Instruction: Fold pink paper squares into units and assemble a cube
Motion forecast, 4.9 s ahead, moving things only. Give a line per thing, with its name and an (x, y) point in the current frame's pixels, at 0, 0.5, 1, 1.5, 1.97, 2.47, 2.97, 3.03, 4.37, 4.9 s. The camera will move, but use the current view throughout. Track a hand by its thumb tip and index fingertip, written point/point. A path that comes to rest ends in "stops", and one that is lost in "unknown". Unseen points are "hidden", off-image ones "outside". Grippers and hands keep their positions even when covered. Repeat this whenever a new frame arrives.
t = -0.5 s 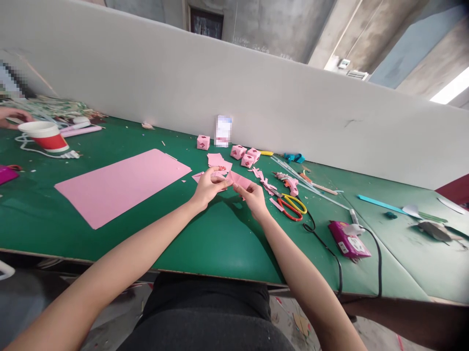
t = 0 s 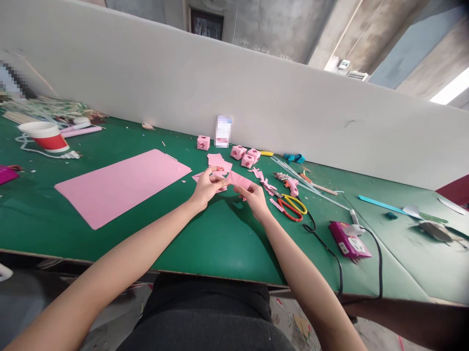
left hand: (232, 180)/(222, 171) (233, 188)/(227, 173) (232, 185)/(225, 173) (230, 183)/(223, 172) (232, 190)/(228, 174) (228, 189)/(226, 173) (229, 179)/(223, 170) (230, 181)/(224, 171) (229, 187)/(225, 172) (230, 183)/(222, 169)
right hand: (233, 184)/(234, 186) (234, 188)/(233, 189) (242, 186)/(243, 190) (242, 182)/(241, 182) (234, 188)/(232, 186) (234, 190)/(235, 193) (235, 187)/(234, 188) (234, 187)/(233, 186) (251, 179)/(250, 181) (235, 185)/(235, 187)

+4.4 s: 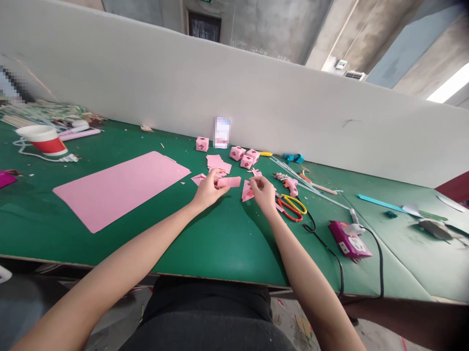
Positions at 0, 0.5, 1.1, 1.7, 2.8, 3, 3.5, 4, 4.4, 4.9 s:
left hand: (229, 188)/(224, 173) (229, 184)/(222, 169) (231, 181)/(220, 172) (230, 177)/(222, 171) (229, 186)/(223, 173) (230, 186)/(223, 173) (232, 183)/(225, 178) (228, 177)/(225, 176) (231, 186)/(228, 176) (233, 185)/(225, 174)
right hand: (250, 179)/(249, 181) (234, 186)/(234, 188) (228, 186)/(232, 186) (230, 187)/(237, 178) (235, 184)/(234, 185) (236, 183)/(238, 184) (236, 185)/(232, 187) (236, 185)/(235, 185) stops

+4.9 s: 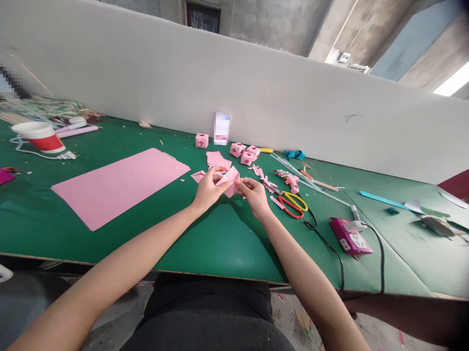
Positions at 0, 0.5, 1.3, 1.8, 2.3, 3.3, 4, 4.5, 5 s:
right hand: (235, 181)/(236, 182) (235, 179)/(235, 182) (237, 179)/(237, 183) (231, 183)/(234, 191) (226, 186)/(231, 194) (233, 184)/(236, 184) (234, 183)/(237, 186) (236, 181)/(236, 183) (237, 180)/(238, 186)

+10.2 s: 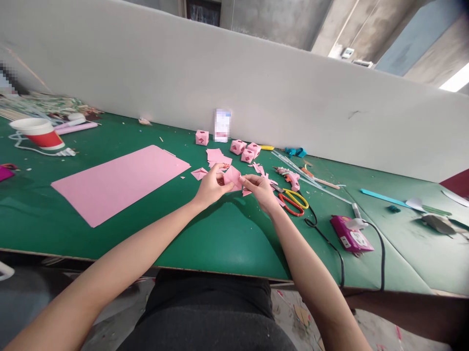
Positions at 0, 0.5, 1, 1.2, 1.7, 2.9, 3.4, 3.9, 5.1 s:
right hand: (239, 178)/(239, 182) (237, 177)/(239, 183) (238, 176)/(241, 185) (237, 179)/(240, 191) (235, 181)/(241, 191) (237, 186)/(236, 191) (236, 187)/(237, 191) (236, 185)/(240, 189) (233, 180)/(234, 186)

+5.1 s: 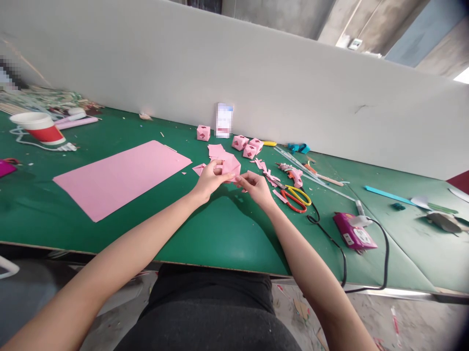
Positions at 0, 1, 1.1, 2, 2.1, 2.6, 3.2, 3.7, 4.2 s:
small pink paper square: (231, 170) (236, 178) stops
right hand: (235, 176)/(236, 182) (244, 171)/(244, 178) (240, 176)/(241, 177) (236, 183)/(240, 187) (235, 182)/(241, 186) (238, 177)/(239, 181) stops

